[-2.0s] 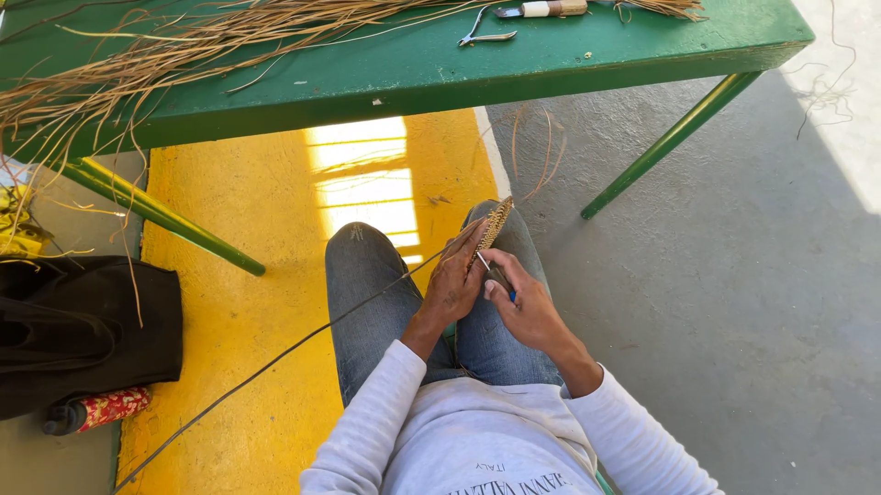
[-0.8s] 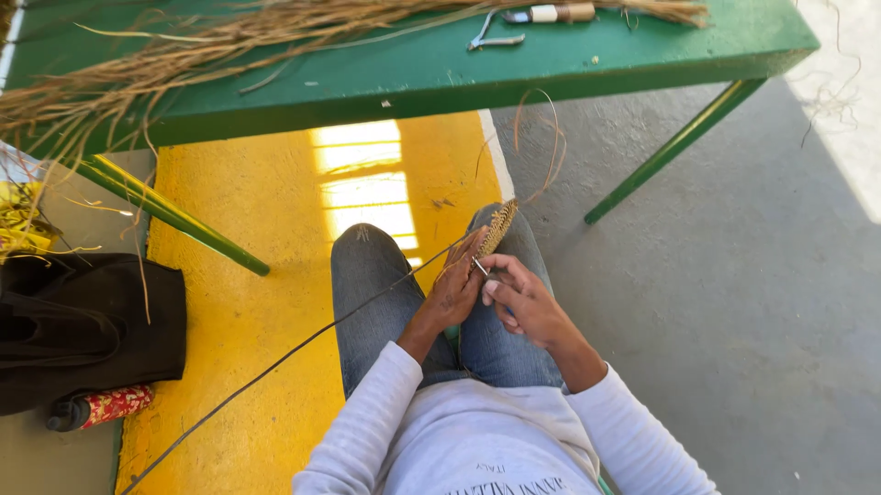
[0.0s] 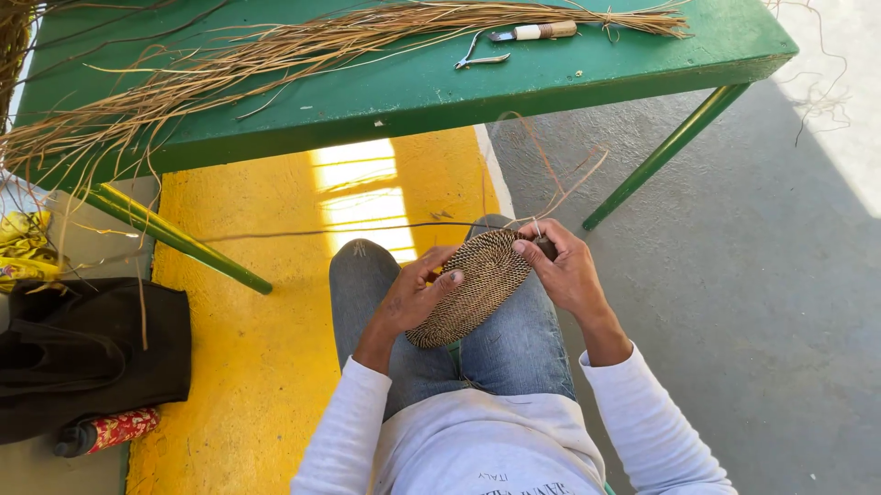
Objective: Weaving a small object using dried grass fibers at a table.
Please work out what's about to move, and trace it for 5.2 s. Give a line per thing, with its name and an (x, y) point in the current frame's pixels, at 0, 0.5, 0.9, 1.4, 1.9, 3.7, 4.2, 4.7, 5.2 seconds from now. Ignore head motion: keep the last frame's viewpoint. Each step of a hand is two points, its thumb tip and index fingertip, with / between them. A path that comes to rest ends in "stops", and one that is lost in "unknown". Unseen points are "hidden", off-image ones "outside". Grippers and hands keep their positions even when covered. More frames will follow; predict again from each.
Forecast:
round woven grass piece: (471, 287) (482, 273) (477, 273) (483, 283) (479, 282) (469, 274) stops
blue-handled awl: (545, 247) (550, 246) (539, 270) (548, 286) (541, 282) hidden (541, 237) (568, 280) (551, 244)
tan grass weaving strand: (562, 186) (565, 184) (594, 206) (580, 234) (598, 235) hidden (509, 247) (528, 254) (548, 243)
left hand: (460, 274)/(466, 247) (479, 254)/(483, 238) (472, 282)/(462, 277) (493, 288)/(494, 278) (498, 278)/(495, 273) (494, 259)/(515, 240) (498, 259)/(500, 247) (495, 257)/(496, 248) (498, 261)/(495, 253)
right hand: (516, 244)/(520, 238) (521, 245)/(525, 237) (513, 268)/(519, 262) (519, 290)/(518, 278) (511, 281)/(512, 273) unknown

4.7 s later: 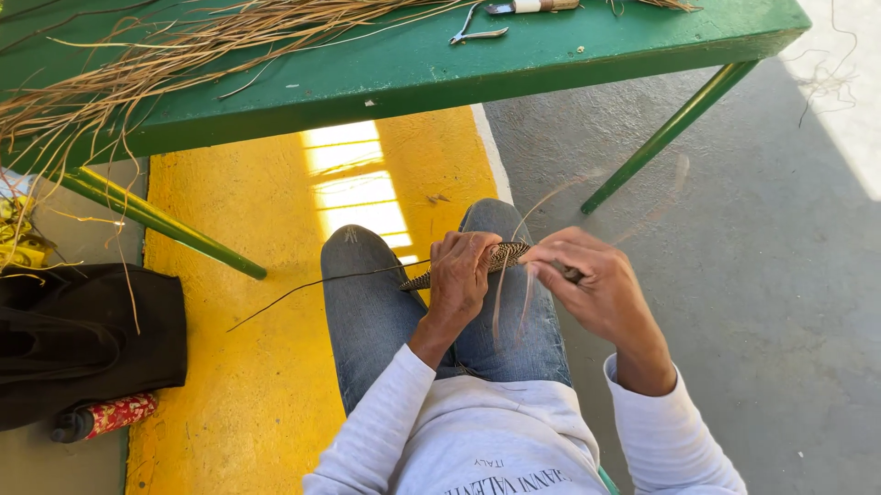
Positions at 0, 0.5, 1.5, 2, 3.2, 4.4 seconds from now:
blue-handled awl: (570, 274) (552, 237) (574, 253) (577, 290) (534, 253) (598, 254)
tan grass weaving strand: (530, 247) (549, 235) (549, 194) (540, 207) (527, 178) (527, 185)
left hand: (495, 250)/(497, 241) (499, 254)/(496, 245) (500, 237)/(499, 232) (498, 233)/(498, 232) (494, 237)/(513, 224) (497, 243)/(516, 228)
right hand: (530, 265)/(525, 253) (522, 227)/(516, 230) (573, 232)/(589, 214) (577, 250)/(579, 239) (517, 237)/(522, 229) (562, 239)/(570, 222)

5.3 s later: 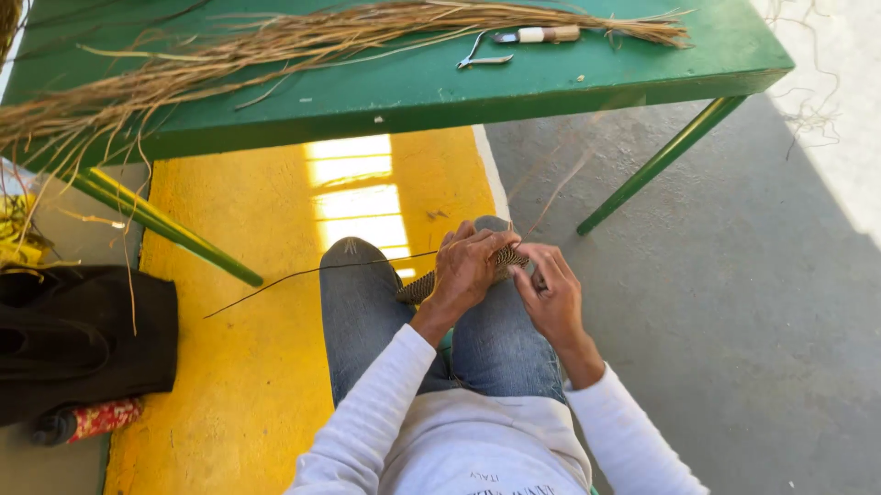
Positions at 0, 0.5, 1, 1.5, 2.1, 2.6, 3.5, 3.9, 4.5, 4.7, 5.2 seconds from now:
blue-handled awl: (538, 279) (570, 248) (559, 177) (541, 260) (537, 227) (552, 258) (556, 256) (552, 260) (558, 270) (556, 257) (549, 228)
tan grass weaving strand: (557, 193) (641, 112) (521, 169) (564, 101) (538, 205) (525, 231) (545, 221) (551, 209) (542, 191) (545, 198) (536, 167)
left hand: (496, 248)/(515, 232) (506, 253)/(514, 238) (499, 251)/(520, 233) (508, 247)/(525, 223) (503, 254)/(524, 236) (508, 248)/(506, 237) (507, 254)/(503, 246) (506, 255)/(502, 246) (506, 246)/(508, 240) (507, 250)/(506, 244) (498, 257)/(524, 239)
right hand: (514, 265)/(518, 244) (551, 226)/(555, 226) (532, 167)/(535, 163) (523, 245)/(527, 238) (514, 214)/(508, 202) (525, 224)/(524, 216) (528, 229)/(527, 228) (521, 238)/(515, 244) (539, 246)/(543, 237) (533, 237)/(535, 234) (522, 218)/(523, 218)

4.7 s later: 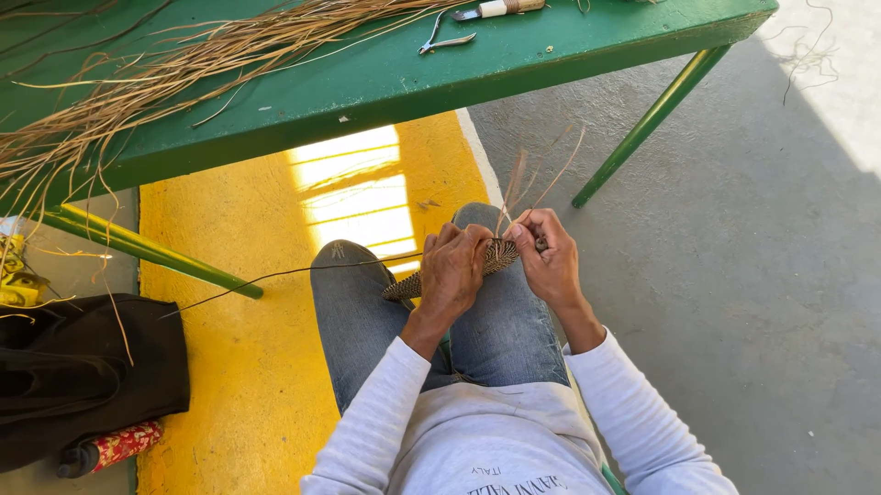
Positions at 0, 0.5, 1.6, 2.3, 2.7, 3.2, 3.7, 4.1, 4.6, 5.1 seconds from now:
blue-handled awl: (540, 245) (531, 215) (527, 252) (523, 257) (636, 244) (522, 257) (534, 229) (532, 201) (532, 258) (509, 220)
tan grass weaving strand: (523, 186) (512, 154) (536, 166) (511, 89) (628, 144) (574, 180) (507, 206) (521, 170) (548, 102) (487, 192)
left hand: (489, 242)/(488, 236) (481, 250)/(505, 230) (484, 241)/(500, 222) (486, 237)/(502, 220) (486, 243)/(503, 226) (485, 230)/(485, 227) (492, 237)/(487, 235) (479, 243)/(500, 224) (483, 237)/(500, 218) (484, 249)/(499, 228)
right hand: (514, 227)/(516, 224) (502, 209)/(504, 208) (503, 238)/(505, 232) (500, 243)/(503, 235) (628, 205)/(636, 200) (499, 242)/(498, 228) (514, 210)/(516, 209) (502, 201)/(503, 197) (514, 241)/(512, 237) (486, 208)/(477, 195)

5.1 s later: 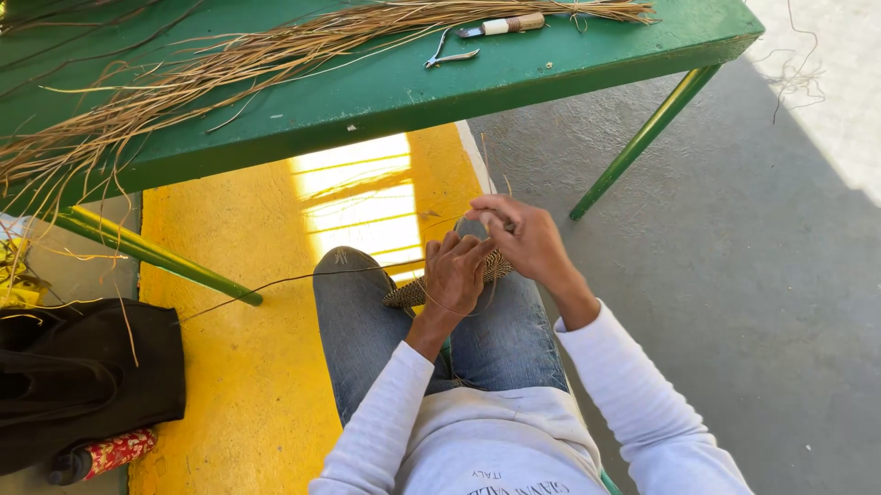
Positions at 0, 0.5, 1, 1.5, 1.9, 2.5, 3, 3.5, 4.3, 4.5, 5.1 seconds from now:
blue-handled awl: (509, 227) (548, 232) (530, 230) (530, 240) (529, 259) (536, 246) (541, 254) (529, 264) (537, 261) (653, 249) (533, 256)
tan grass weaving strand: (489, 199) (502, 208) (519, 213) (521, 211) (519, 186) (517, 184) (508, 166) (525, 168) (522, 104) (601, 160) (512, 234)
left hand: (484, 255)/(500, 236) (488, 248)/(484, 243) (482, 251)/(480, 243) (484, 250)/(487, 241) (489, 244)/(488, 240) (486, 255)/(507, 232) (483, 248)/(500, 229) (485, 253)/(502, 234) stops
right hand: (487, 215)/(478, 203) (510, 225)/(509, 218) (506, 221)/(502, 226) (501, 235)/(500, 235) (509, 240)/(516, 228) (503, 224)/(503, 224) (517, 238)/(521, 233) (507, 249)/(505, 241) (514, 242)/(512, 244) (648, 199)/(655, 206) (507, 239)/(509, 233)

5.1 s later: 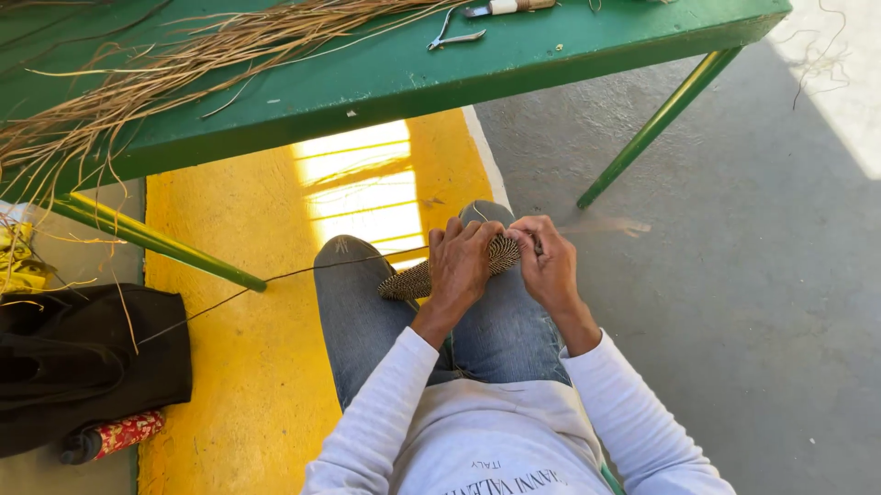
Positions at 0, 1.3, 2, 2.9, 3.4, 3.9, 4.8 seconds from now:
blue-handled awl: (537, 246) (552, 254) (521, 219) (531, 231) (538, 245) (538, 257) (531, 250)
tan grass weaving strand: (516, 224) (516, 104) (488, 211) (522, 215) (529, 196) (546, 187) (502, 189)
left hand: (490, 240)/(501, 226) (482, 238)/(500, 220) (485, 252)/(500, 230) (484, 245)/(483, 238) (486, 246)/(485, 237) (490, 237)/(489, 233) (487, 240)/(507, 224)
right hand: (511, 229)/(513, 223) (537, 240)/(536, 235) (492, 215)/(490, 207) (502, 224)/(499, 222) (502, 226)/(497, 231) (516, 240)/(521, 227) (512, 236)/(516, 226)

